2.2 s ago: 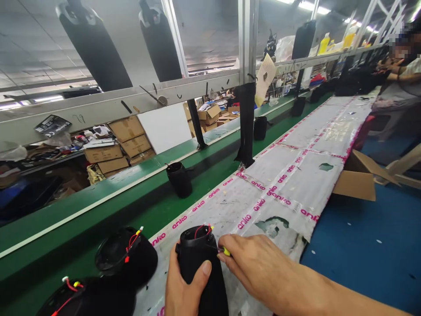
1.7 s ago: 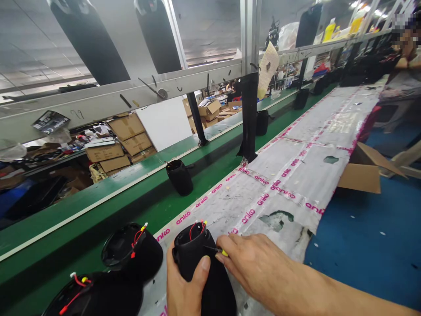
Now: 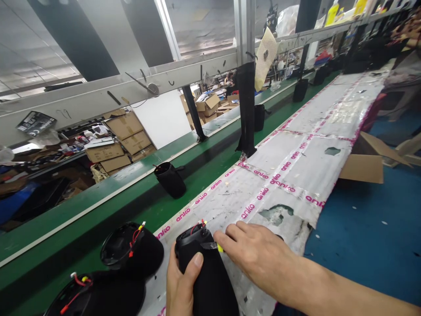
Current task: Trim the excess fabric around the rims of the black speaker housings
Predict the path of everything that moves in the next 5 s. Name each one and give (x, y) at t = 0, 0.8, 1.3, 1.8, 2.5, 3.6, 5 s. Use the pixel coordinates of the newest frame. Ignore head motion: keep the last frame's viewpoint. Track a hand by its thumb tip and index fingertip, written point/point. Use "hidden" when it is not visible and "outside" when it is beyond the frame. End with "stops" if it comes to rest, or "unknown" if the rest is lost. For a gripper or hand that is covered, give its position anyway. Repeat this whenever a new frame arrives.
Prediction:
yellow and black utility knife: (219, 248) (220, 252) (226, 251) (228, 252) (223, 246) (228, 255) (226, 256)
black fabric-covered speaker housing: (206, 270) (204, 280) (205, 287) (206, 288) (204, 285) (206, 284) (208, 284)
left hand: (200, 247)/(190, 233) (201, 257)/(187, 234) (204, 261)/(189, 236) (209, 266)/(190, 238) (203, 263)/(193, 238) (208, 264)/(190, 238) (208, 261)/(191, 240)
right hand: (240, 247)/(220, 242) (239, 248)/(221, 249) (241, 246)/(226, 249) (236, 250)/(231, 251) (222, 255)/(220, 251) (237, 250)/(227, 251) (247, 249)/(229, 250)

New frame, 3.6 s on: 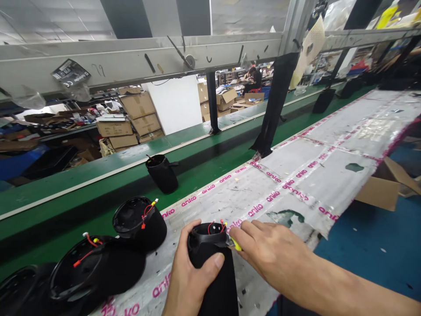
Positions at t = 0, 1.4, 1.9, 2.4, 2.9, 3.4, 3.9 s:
black fabric-covered speaker housing: (214, 268) (215, 268) (216, 269) (212, 256) (212, 262) stops
right hand: (245, 243)/(236, 241) (257, 244)/(239, 240) (254, 242)/(246, 248) (231, 246)/(238, 239) (232, 242)/(238, 238) (241, 244)/(239, 248) (247, 244)/(237, 244)

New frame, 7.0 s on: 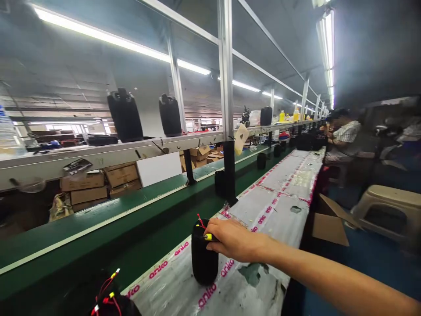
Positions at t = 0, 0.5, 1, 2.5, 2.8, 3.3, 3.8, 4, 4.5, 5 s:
yellow and black utility knife: (209, 237) (212, 243) (246, 262) (227, 291) (225, 283) (232, 272) (233, 269) (227, 285) (231, 293) (229, 288)
black fabric-covered speaker housing: (205, 253) (210, 254) (220, 311) (210, 313) (211, 303) (208, 296) (206, 309) (208, 310) (207, 313) (209, 313)
right hand: (209, 249)/(207, 243) (210, 256)/(211, 249) (233, 282)/(231, 271) (241, 294)/(234, 299) (231, 289)/(230, 289) (221, 282)/(216, 262) (226, 276)/(224, 268) (224, 292)/(229, 290) (231, 293)/(234, 291) (226, 291)/(231, 287)

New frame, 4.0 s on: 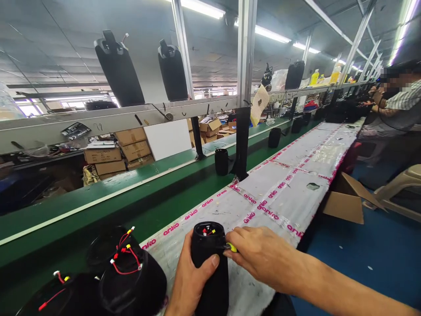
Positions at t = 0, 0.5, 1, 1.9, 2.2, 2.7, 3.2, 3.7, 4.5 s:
yellow and black utility knife: (231, 248) (234, 253) (232, 250) (234, 252) (234, 252) (230, 251) (232, 247) (244, 235) (234, 255)
black fabric-covered speaker housing: (210, 267) (211, 270) (211, 269) (212, 272) (213, 273) (211, 272) (213, 276) (209, 281) (210, 282)
left hand: (216, 251)/(205, 229) (220, 256)/(205, 228) (220, 254)/(205, 228) (220, 257)/(199, 229) (223, 256)/(203, 230) (220, 254)/(198, 230) (219, 254)/(195, 229) stops
right hand: (228, 253)/(232, 251) (234, 253)/(237, 252) (230, 252)/(234, 249) (234, 257)/(236, 254) (235, 258)/(238, 259) (249, 256)/(241, 263) (233, 251)/(237, 253) (234, 241)/(233, 242) (239, 257)/(240, 258)

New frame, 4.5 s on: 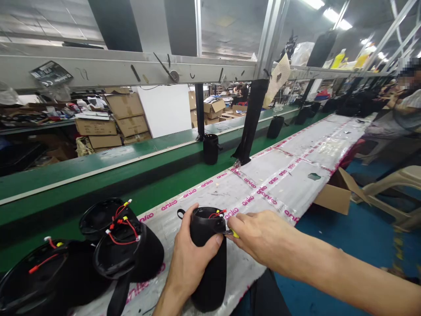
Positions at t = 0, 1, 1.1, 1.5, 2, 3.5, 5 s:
yellow and black utility knife: (234, 233) (235, 234) (235, 233) (235, 233) (232, 233) (222, 231) (249, 252)
black fabric-covered speaker housing: (209, 256) (209, 257) (209, 256) (210, 256) (209, 255) (204, 248) (212, 231)
left hand: (217, 231)/(198, 205) (217, 230)/(199, 206) (218, 230)/(199, 205) (220, 231)/(201, 207) (219, 231)/(199, 206) (207, 223)/(185, 207) (203, 222)/(198, 211)
right hand: (238, 235)/(239, 236) (241, 230)/(241, 235) (243, 229)/(242, 234) (254, 229)/(245, 233) (245, 232)/(243, 235) (237, 238)/(227, 238) (227, 266)/(235, 234)

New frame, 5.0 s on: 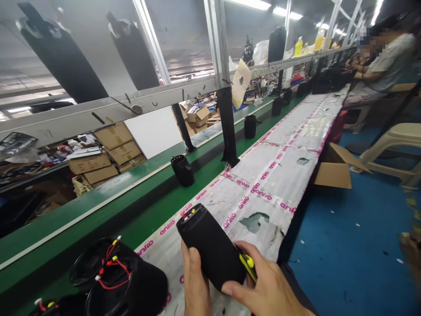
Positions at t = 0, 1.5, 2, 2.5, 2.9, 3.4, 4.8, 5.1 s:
yellow and black utility knife: (247, 262) (147, 233) (167, 174) (191, 181) (202, 207) (217, 242) (236, 238) (242, 240)
black fabric-covered speaker housing: (210, 248) (143, 246) stops
black fabric-covered speaker housing: (182, 170) (182, 170) (165, 184) (181, 204) (180, 272) (203, 261) (202, 261) (208, 266)
right hand: (228, 283)/(232, 246) (143, 258)/(140, 241) (165, 179)/(165, 172) (187, 193)/(189, 190) (189, 223)/(189, 212) (220, 245)/(216, 243) (227, 237)/(224, 237) (244, 244)/(232, 240)

